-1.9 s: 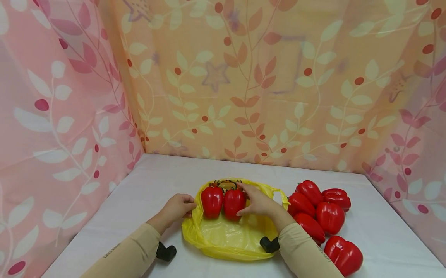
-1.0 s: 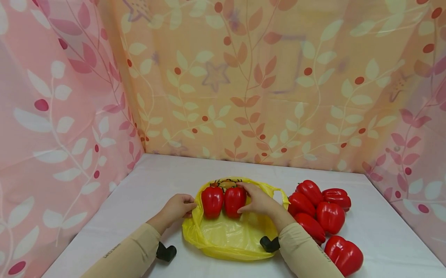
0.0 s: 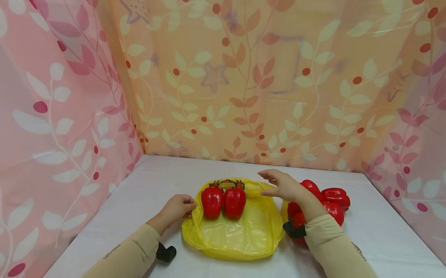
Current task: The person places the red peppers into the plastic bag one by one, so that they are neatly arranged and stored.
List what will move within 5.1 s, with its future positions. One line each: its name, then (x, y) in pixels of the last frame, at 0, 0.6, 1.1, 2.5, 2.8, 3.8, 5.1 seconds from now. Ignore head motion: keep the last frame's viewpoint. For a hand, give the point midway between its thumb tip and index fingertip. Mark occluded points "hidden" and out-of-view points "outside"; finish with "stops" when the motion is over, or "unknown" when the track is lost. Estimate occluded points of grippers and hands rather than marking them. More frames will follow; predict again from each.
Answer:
right hand: (259, 185) (296, 183) (319, 190) (339, 199) (343, 200) stops

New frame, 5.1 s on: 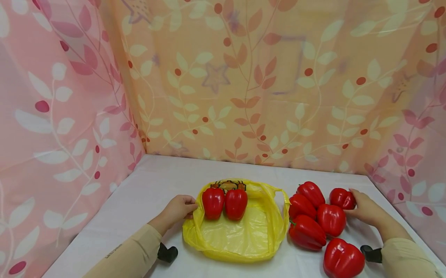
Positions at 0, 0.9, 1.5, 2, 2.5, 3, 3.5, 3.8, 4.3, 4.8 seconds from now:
red bell pepper: (342, 199) (351, 197) (344, 186) (327, 182) (304, 181) (285, 185) (269, 194) (261, 197) (259, 202) (259, 205)
right hand: (346, 202) (356, 201) (348, 190) (332, 185) (307, 182) (288, 186) (272, 195) (263, 199) (260, 204) (260, 206)

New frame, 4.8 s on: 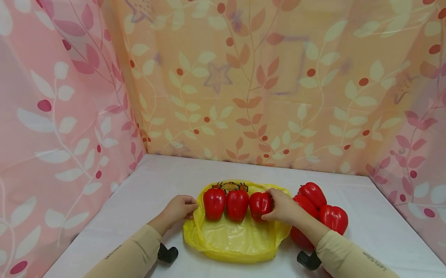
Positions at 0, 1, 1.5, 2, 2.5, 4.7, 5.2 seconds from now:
right hand: (262, 207) (262, 205) (262, 204) (261, 204) (269, 198) unknown

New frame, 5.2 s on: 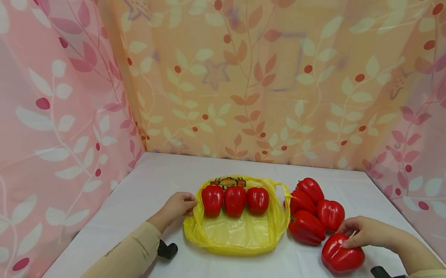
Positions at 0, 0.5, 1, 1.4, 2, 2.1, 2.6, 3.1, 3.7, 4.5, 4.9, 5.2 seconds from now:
red bell pepper: (348, 247) (345, 251) (350, 240) (350, 229) (353, 222) (353, 222) (353, 222) (354, 222) (354, 220) (355, 218) (357, 213) (358, 204)

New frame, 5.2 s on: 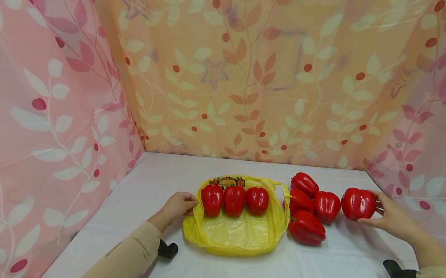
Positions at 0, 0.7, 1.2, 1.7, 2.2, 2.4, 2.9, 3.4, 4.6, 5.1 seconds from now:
red bell pepper: (358, 204) (325, 189) (293, 186) (269, 185) (249, 188) (242, 192) (228, 204) (217, 216) (211, 229) (210, 229)
right hand: (365, 208) (329, 191) (295, 188) (271, 186) (251, 189) (244, 192) (228, 205) (218, 218) (212, 231) (211, 229)

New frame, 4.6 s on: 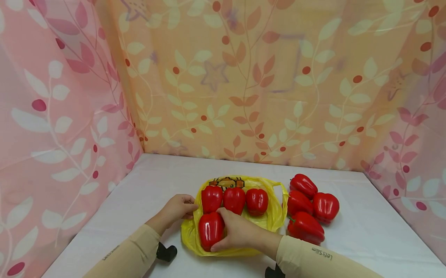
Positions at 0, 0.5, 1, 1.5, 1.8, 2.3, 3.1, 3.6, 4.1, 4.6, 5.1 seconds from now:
red bell pepper: (306, 228) (306, 228) (306, 228) (306, 228) (306, 228) (306, 228) (306, 228) (307, 230) (309, 231) (310, 235) (311, 237)
right hand: (212, 232) (211, 230) (213, 229) (222, 218) (231, 207) (259, 192) (299, 203) (301, 219) (303, 224) (309, 229) (316, 235)

